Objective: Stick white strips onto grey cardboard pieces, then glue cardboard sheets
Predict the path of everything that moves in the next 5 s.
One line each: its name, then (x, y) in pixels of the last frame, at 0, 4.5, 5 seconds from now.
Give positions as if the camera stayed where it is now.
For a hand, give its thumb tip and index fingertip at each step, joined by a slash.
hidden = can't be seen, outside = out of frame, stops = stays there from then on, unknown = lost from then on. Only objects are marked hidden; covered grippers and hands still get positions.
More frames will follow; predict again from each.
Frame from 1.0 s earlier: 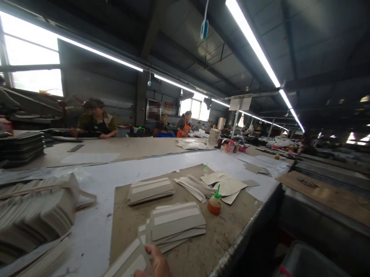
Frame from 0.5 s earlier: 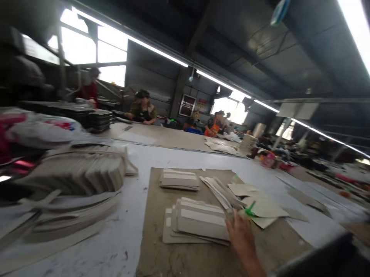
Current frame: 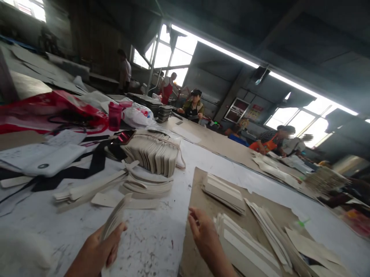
grey cardboard piece: hidden (158, 132) (195, 152)
right hand: (190, 216)/(186, 209) (164, 130)/(163, 131) (196, 145)/(197, 149)

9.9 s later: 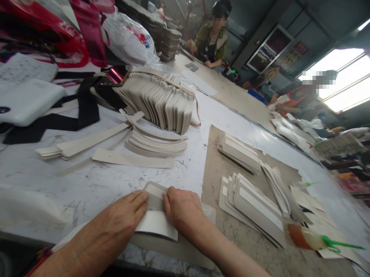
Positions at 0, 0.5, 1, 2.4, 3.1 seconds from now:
bunch of curved white strips: (140, 222) (141, 220) (144, 218) (141, 215) (144, 212)
right hand: (166, 195)/(168, 201) (167, 194)/(168, 199) (166, 195)/(167, 198) (168, 200)/(164, 199) (193, 205)/(195, 207)

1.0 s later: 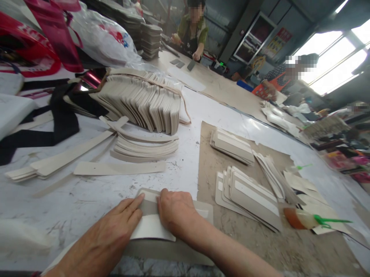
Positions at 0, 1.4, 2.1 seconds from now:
right hand: (160, 200)/(163, 202) (162, 205)/(159, 203) (189, 206)/(191, 208)

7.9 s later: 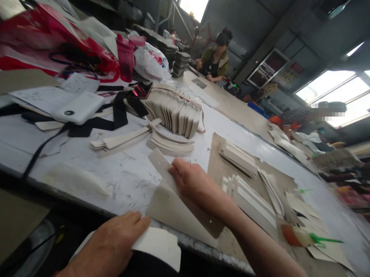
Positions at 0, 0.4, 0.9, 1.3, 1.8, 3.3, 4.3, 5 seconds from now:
bunch of curved white strips: (139, 239) (156, 226) (156, 226) (158, 225) (158, 225) (157, 225) (159, 225) (163, 216)
wide white strip with holes: (185, 192) (183, 207) (183, 205) stops
left hand: (130, 233)/(147, 234) (149, 215)/(160, 220) (150, 216)/(163, 218) (146, 217)/(164, 215) (149, 214)/(164, 212) (151, 215)/(164, 210) (154, 215)/(164, 211) (152, 207)/(168, 198)
right hand: (169, 169)/(170, 176) (176, 200)/(175, 205) (182, 201)/(179, 203) stops

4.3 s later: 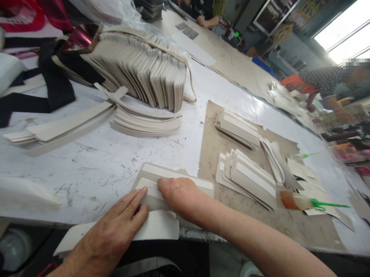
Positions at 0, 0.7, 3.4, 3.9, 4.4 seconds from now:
bunch of curved white strips: (139, 226) (143, 215) hidden hidden (143, 209)
left hand: (131, 216)/(146, 207) (127, 208)/(149, 191) unknown
right hand: (167, 190)/(163, 190) (163, 190)/(160, 190) (209, 200)/(208, 200) (210, 200)/(206, 197) (200, 196)/(204, 193)

